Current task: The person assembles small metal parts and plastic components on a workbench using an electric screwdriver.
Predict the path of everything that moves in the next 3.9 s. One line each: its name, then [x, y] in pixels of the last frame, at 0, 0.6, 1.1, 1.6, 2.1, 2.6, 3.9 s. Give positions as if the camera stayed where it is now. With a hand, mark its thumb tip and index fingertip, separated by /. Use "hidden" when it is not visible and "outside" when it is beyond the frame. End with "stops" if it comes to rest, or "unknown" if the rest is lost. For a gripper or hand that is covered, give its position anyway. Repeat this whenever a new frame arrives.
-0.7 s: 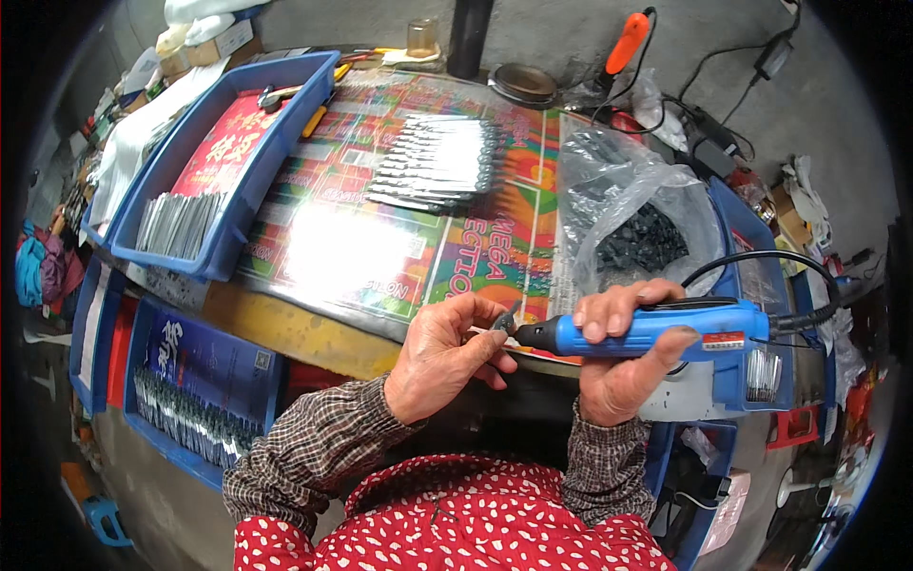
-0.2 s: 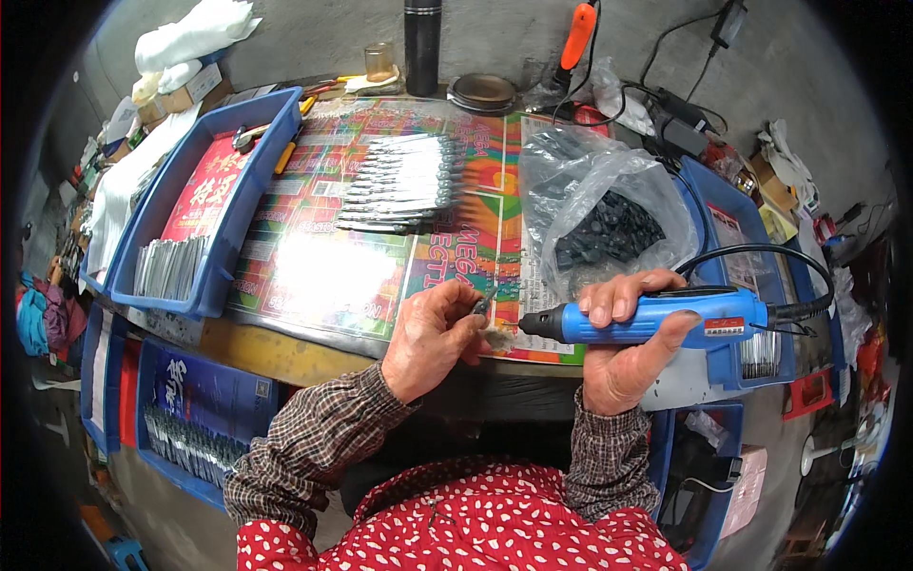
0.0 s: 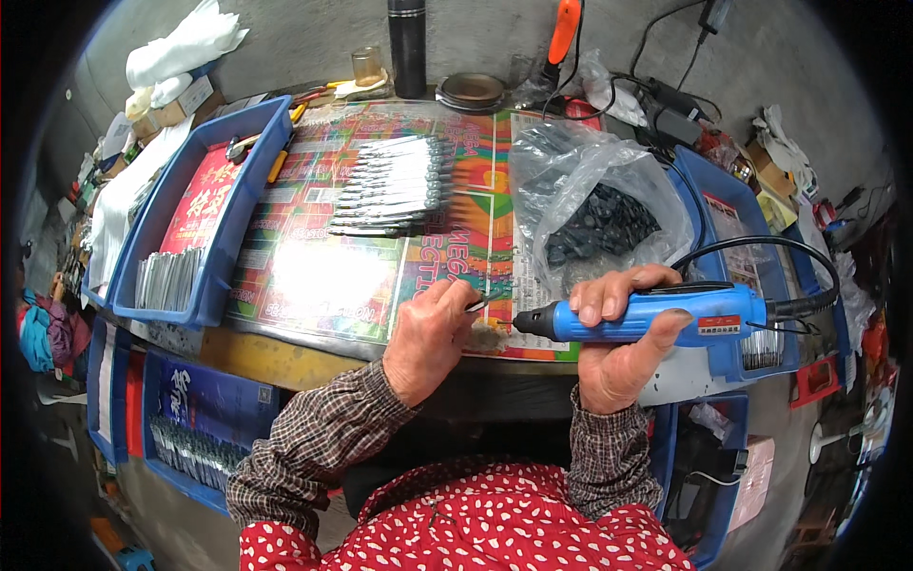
blue electric screwdriver: [648, 315] [638, 317] [627, 316] [631, 318] [629, 313] hidden [773, 277]
left hand: [464, 312]/[470, 295] [470, 324]/[465, 310] [462, 326]/[466, 313] [467, 325]/[463, 314] [469, 323]/[458, 310] [473, 326]/[482, 303] [463, 324]/[479, 306]
right hand: [693, 325]/[642, 278] [686, 339]/[630, 276] [676, 342]/[617, 275] [676, 341]/[625, 277] [664, 332]/[620, 271] unknown

